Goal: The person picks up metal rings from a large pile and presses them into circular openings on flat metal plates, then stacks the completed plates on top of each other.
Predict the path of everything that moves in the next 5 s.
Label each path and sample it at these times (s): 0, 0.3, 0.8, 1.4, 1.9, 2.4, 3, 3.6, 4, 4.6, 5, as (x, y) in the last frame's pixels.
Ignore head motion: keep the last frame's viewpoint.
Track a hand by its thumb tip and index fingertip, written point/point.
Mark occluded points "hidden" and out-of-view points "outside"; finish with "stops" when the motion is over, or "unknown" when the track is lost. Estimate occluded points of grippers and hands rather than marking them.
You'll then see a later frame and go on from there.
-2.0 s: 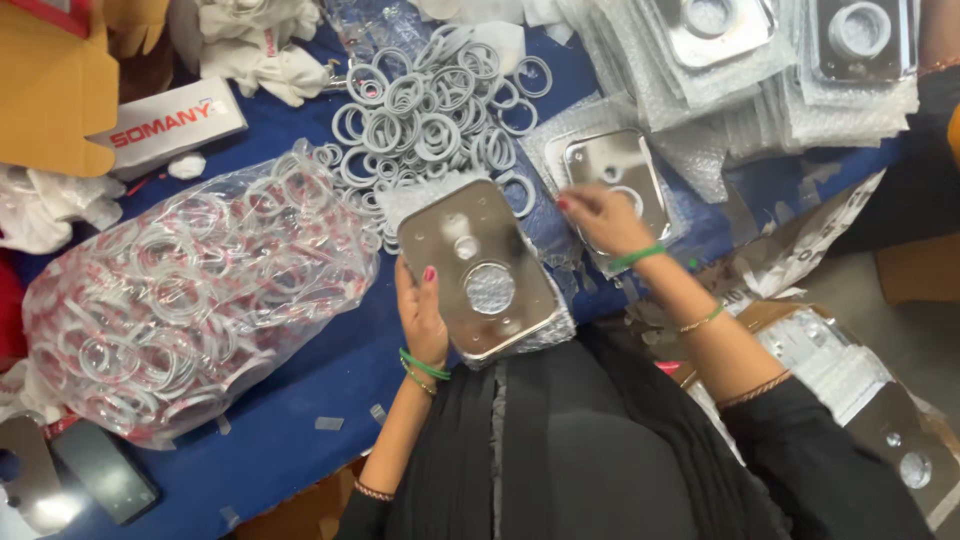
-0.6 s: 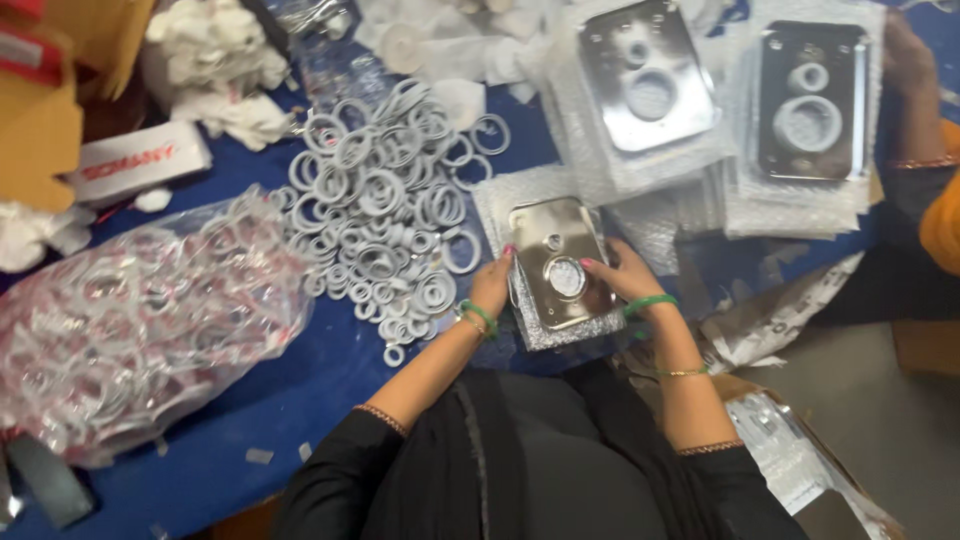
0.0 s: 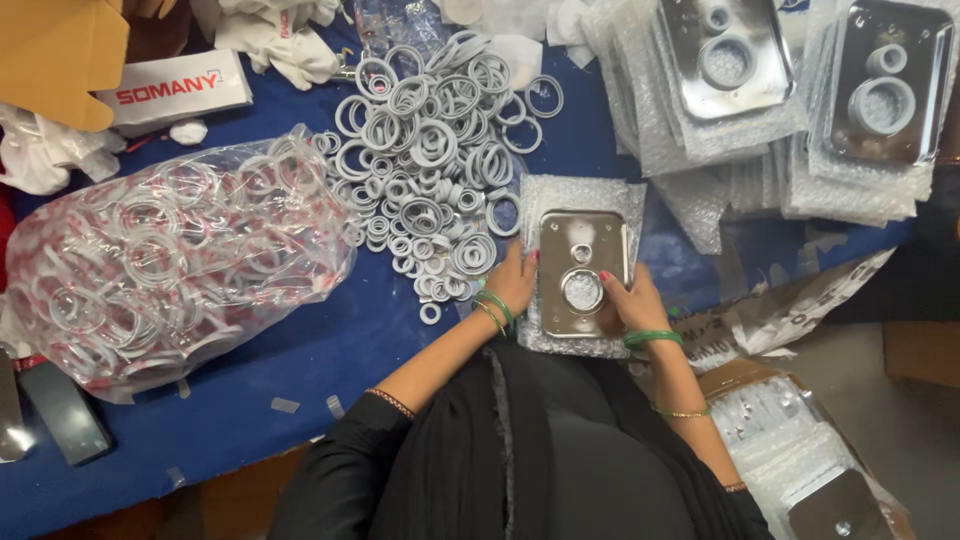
shiny metal plate with two holes on bubble wrap: (582, 273) (577, 282) (561, 300) stops
left hand: (534, 255)/(522, 241) (503, 219)/(501, 208) (560, 278)/(563, 265) (562, 264)/(560, 259) (562, 266)/(552, 268) (552, 274)/(546, 270) (540, 271)/(535, 271) (543, 287)/(537, 275) (529, 262)/(530, 254) (497, 271)/(490, 258) (502, 271)/(497, 264)
right hand: (604, 277)/(621, 268) (600, 281)/(631, 263) (607, 282)/(612, 269) (581, 268)/(589, 266) (580, 268)/(587, 269) (580, 269)/(582, 271) (559, 277)/(571, 270) (557, 284)/(566, 275) (560, 281)/(572, 270) (599, 324)/(608, 314) (575, 319)/(576, 311)

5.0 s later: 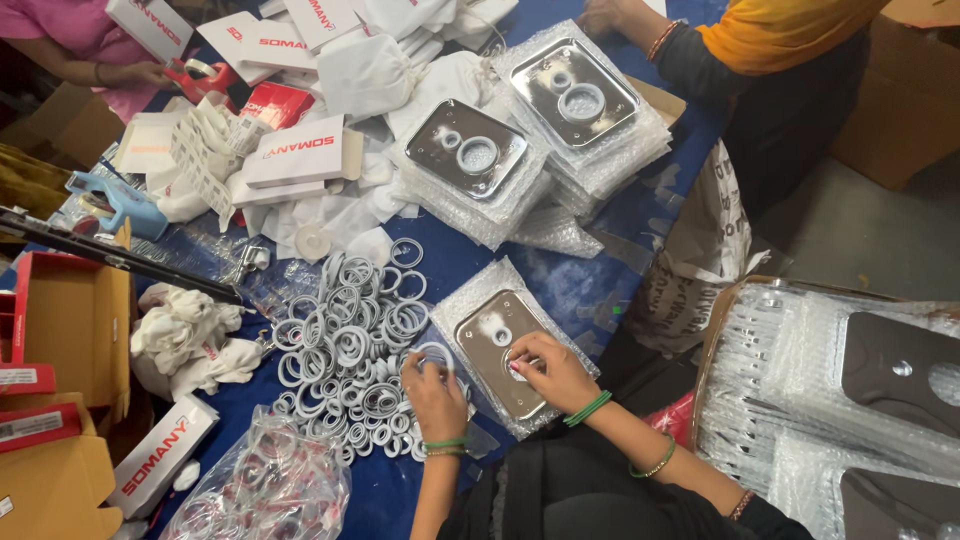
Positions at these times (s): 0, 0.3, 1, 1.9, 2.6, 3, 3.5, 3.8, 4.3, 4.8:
large grey ring: (434, 361) (428, 368) (528, 367) (525, 372) stops
left hand: (453, 375)/(444, 374) (450, 377)/(426, 362) (510, 372)/(503, 368) (511, 372)/(503, 372) (522, 392)/(498, 362) (518, 395)/(506, 362) (528, 387)/(521, 380) (524, 386)/(519, 379) (517, 382)/(501, 361) (507, 383)/(495, 375)
right hand: (516, 365)/(513, 359) (517, 371)/(513, 364) (538, 359)/(541, 352) (526, 353)/(532, 345) (539, 370)/(536, 352) (542, 373)/(536, 354) (540, 363)/(539, 357) (538, 363)/(537, 356) (538, 358)/(536, 354) (535, 372)/(537, 354)

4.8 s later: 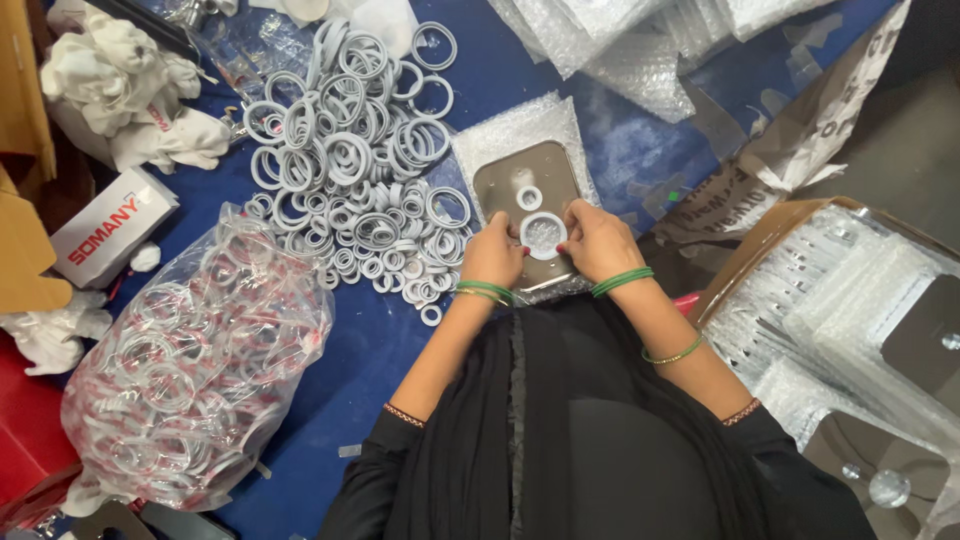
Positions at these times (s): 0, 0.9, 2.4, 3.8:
shiny metal plate with two holes on bubble wrap: (535, 214) (543, 221) outside outside
small grey ring: (530, 198) (530, 198) outside outside
large grey ring: (542, 234) (549, 240) outside outside
left hand: (524, 246)/(512, 234) (499, 229)/(475, 205) (490, 196)/(471, 167) (472, 276)/(426, 244)
right hand: (562, 244)/(571, 224) (585, 221)/(603, 198) outside (472, 236)/(464, 191)

